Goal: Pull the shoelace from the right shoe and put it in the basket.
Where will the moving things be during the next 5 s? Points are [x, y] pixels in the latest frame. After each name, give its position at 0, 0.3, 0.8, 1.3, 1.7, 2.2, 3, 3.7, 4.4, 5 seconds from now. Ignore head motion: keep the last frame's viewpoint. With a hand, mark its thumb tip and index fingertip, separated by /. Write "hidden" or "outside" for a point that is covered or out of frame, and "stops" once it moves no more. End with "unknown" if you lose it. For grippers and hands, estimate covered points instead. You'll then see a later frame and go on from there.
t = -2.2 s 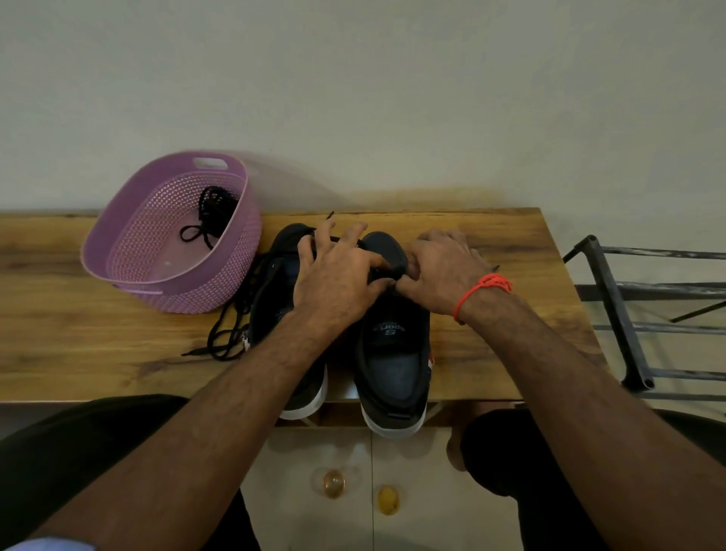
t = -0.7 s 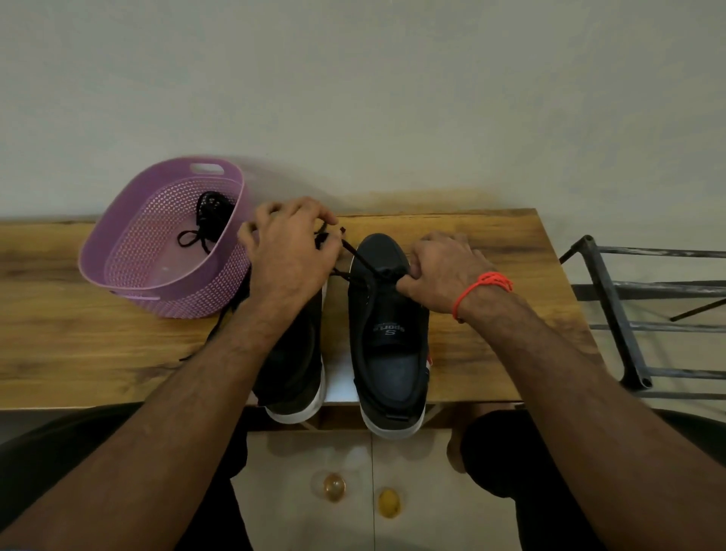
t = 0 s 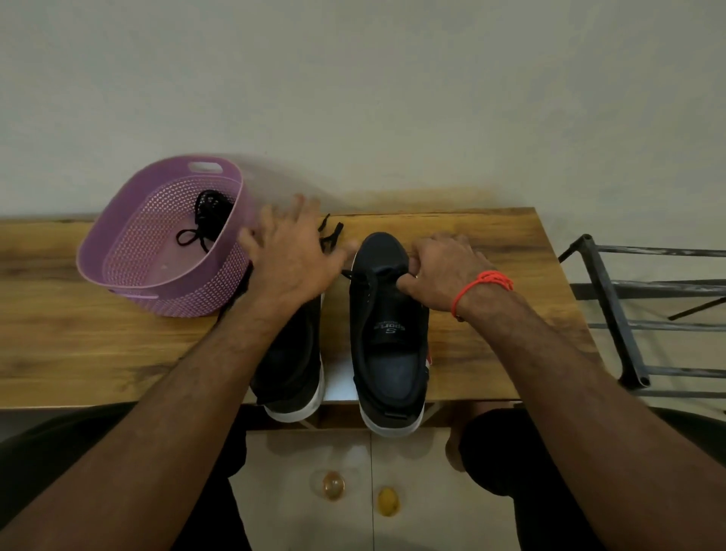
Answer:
flat black shoelace: [354, 270] [370, 275] [362, 278] [364, 277] [404, 263] [383, 275] [367, 277] [364, 277] [387, 268] [378, 264]
left hand: [357, 237]/[319, 204] [365, 286]/[345, 227] [363, 290]/[347, 232] stops
right hand: [400, 279]/[414, 268] [401, 280]/[381, 263] [376, 283]/[377, 282] [372, 289]/[377, 277] [425, 234]/[436, 241] [401, 256]/[410, 263] [380, 275]/[384, 253] [375, 280]/[381, 278] [406, 247]/[411, 254] [398, 268]/[388, 257]

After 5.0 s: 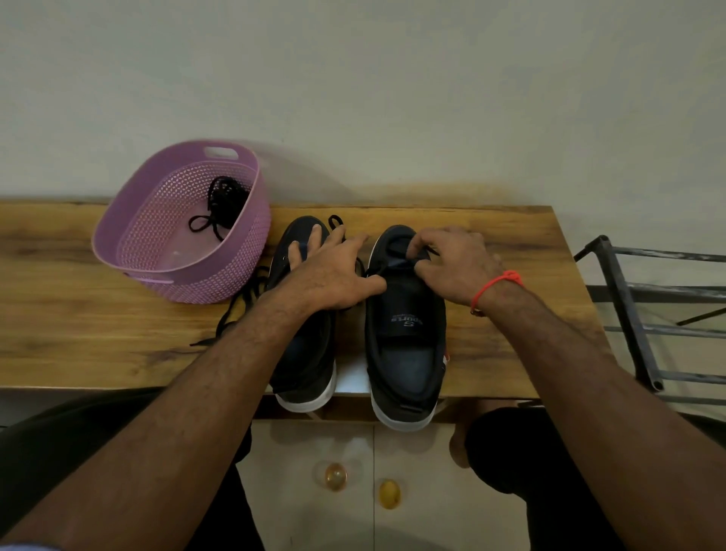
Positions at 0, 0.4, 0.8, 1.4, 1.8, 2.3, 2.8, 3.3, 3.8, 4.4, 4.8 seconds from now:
flat black shoelace: [402, 256] [414, 251] [414, 251] [427, 246] [404, 236] [426, 256] [409, 228] [420, 255] [387, 212] [421, 258] [358, 198]
left hand: [382, 283]/[367, 228] [380, 282]/[367, 229] [394, 276]/[397, 223] [409, 258]/[409, 255] [358, 218]/[373, 231] [420, 271]/[434, 244] [370, 201]/[370, 198] [417, 266]/[422, 250] [365, 200]/[368, 195] [415, 256]/[419, 251] [318, 176]/[329, 164]
right hand: [418, 261]/[407, 250] [418, 261]/[439, 218] [409, 269]/[422, 251] [417, 263]/[436, 271] [429, 254]/[447, 262] [423, 262]/[436, 271] [425, 269]/[440, 263] [426, 270]/[432, 267] [424, 273]/[433, 270] [424, 275]/[435, 272] [427, 271]/[439, 264]

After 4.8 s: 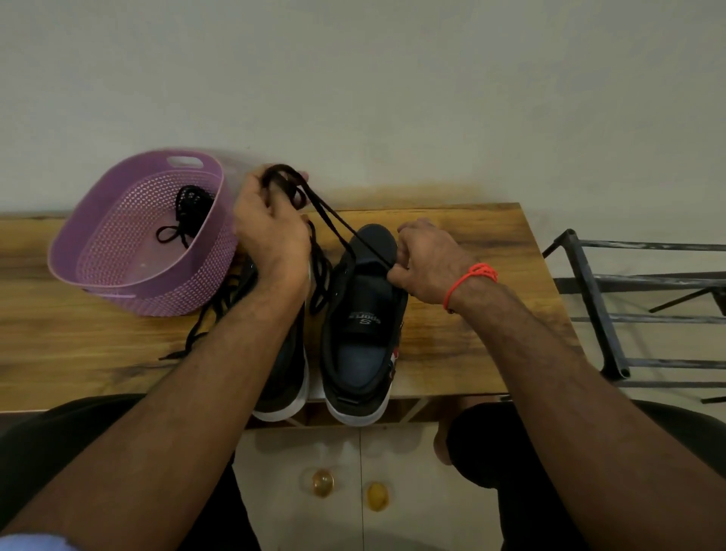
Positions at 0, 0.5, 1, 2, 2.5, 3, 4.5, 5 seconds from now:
black sneaker with white sole: [363, 325] [361, 328] [362, 327] [379, 332] [378, 323] [378, 328] [372, 329] [372, 324]
flat black shoelace: [312, 204] [383, 239] [375, 238] [417, 224] [443, 194] [453, 182] [430, 238] [442, 210]
left hand: [278, 184]/[288, 171] [386, 232]/[400, 230] [382, 249]/[391, 233] [393, 281]/[371, 241] [350, 296]/[351, 236] [389, 265]/[374, 228] [380, 277]/[380, 234] [370, 296]/[354, 239]
right hand: [393, 273]/[404, 266] [367, 274]/[374, 216] [382, 258]/[380, 258] [408, 218]/[398, 230] [439, 181]/[427, 195] [460, 154]/[445, 163] [392, 247]/[387, 255] [419, 199]/[413, 204]

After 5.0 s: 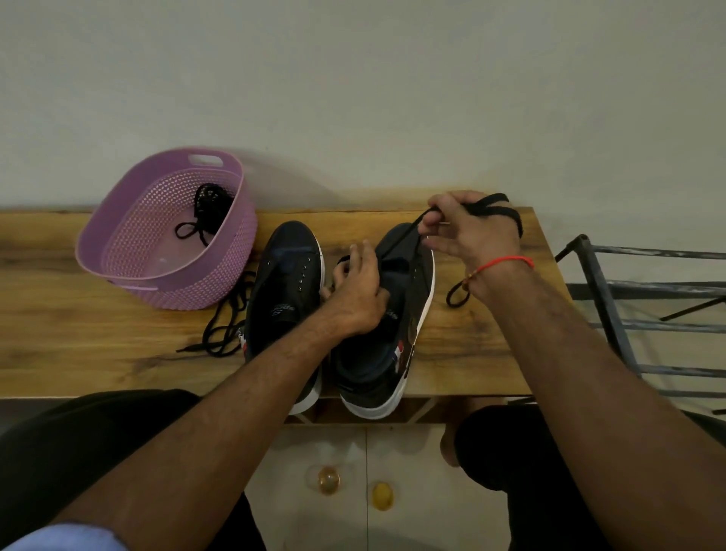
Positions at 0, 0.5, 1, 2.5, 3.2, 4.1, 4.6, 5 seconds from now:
flat black shoelace: [459, 211] [461, 175] [412, 240] [426, 231] [469, 215] [439, 216] [443, 208] [447, 199]
left hand: [384, 295]/[370, 239] [398, 272]/[395, 242] [392, 250]/[392, 242] [384, 279]/[367, 232] [366, 262]/[370, 240] [359, 260]/[366, 258] [357, 257]/[348, 235] [411, 252]/[414, 256]
right hand: [437, 201]/[431, 205] [472, 157]/[456, 162] [385, 249]/[387, 259] [408, 233]/[404, 228] [462, 200]/[455, 206] [466, 196]/[455, 210] unknown

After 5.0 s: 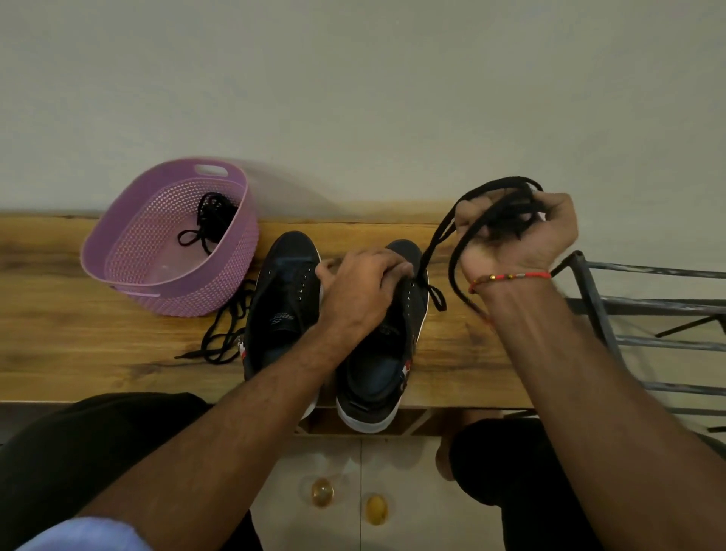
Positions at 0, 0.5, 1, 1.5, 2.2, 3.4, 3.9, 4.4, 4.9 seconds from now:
black sneaker with white sole: [381, 337] [374, 346] [374, 346] [374, 346] [374, 346] [375, 349] [431, 346] [457, 347] [449, 346]
black sneaker with white sole: [281, 318] [281, 318] [281, 318] [281, 318] [281, 318] [291, 327] [326, 331] [337, 336] [330, 331]
flat black shoelace: [443, 214] [448, 202] [312, 223] [265, 267] [215, 338] [229, 323] stops
left hand: [409, 264]/[411, 268] [445, 256]/[451, 272] [281, 167]/[298, 177] [215, 237]/[271, 258] [223, 308]/[221, 313] [267, 323]/[276, 280] [311, 325]/[321, 282] [325, 332]/[334, 287] [319, 320]/[324, 278]

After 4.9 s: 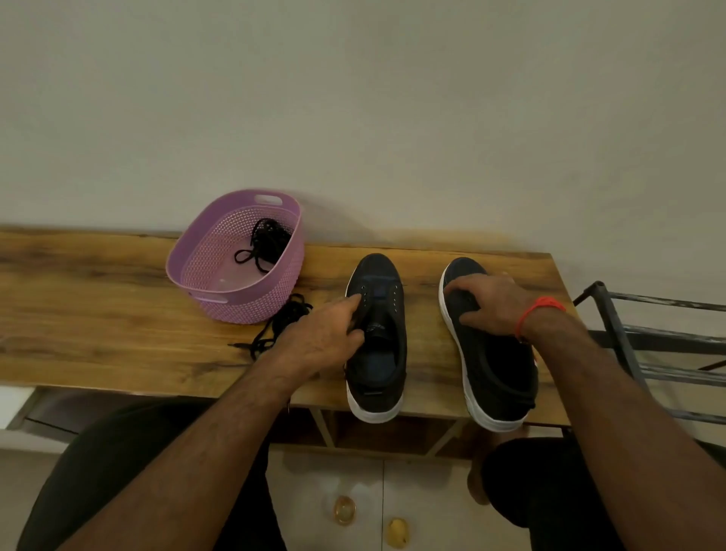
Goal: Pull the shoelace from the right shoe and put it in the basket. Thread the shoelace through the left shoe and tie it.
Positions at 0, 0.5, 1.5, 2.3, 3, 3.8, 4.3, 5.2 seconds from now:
black sneaker with white sole: [488, 344] [468, 341] stops
twisted black shoelace: [268, 243] [268, 243] [252, 226] [239, 190] [257, 160] [296, 105] [356, 91] [376, 154]
left hand: [364, 329]/[368, 293] [221, 248]/[232, 237] [237, 237]/[248, 223] [224, 209]/[232, 200] [186, 208]/[196, 230] [243, 193]/[258, 211] [284, 211]/[294, 236] [277, 140]/[309, 150]
right hand: [462, 313]/[445, 283] [305, 232]/[303, 231] [261, 251]/[264, 242] [222, 126]/[204, 113] [267, 104]/[265, 106] outside outside [408, 129]/[395, 126]

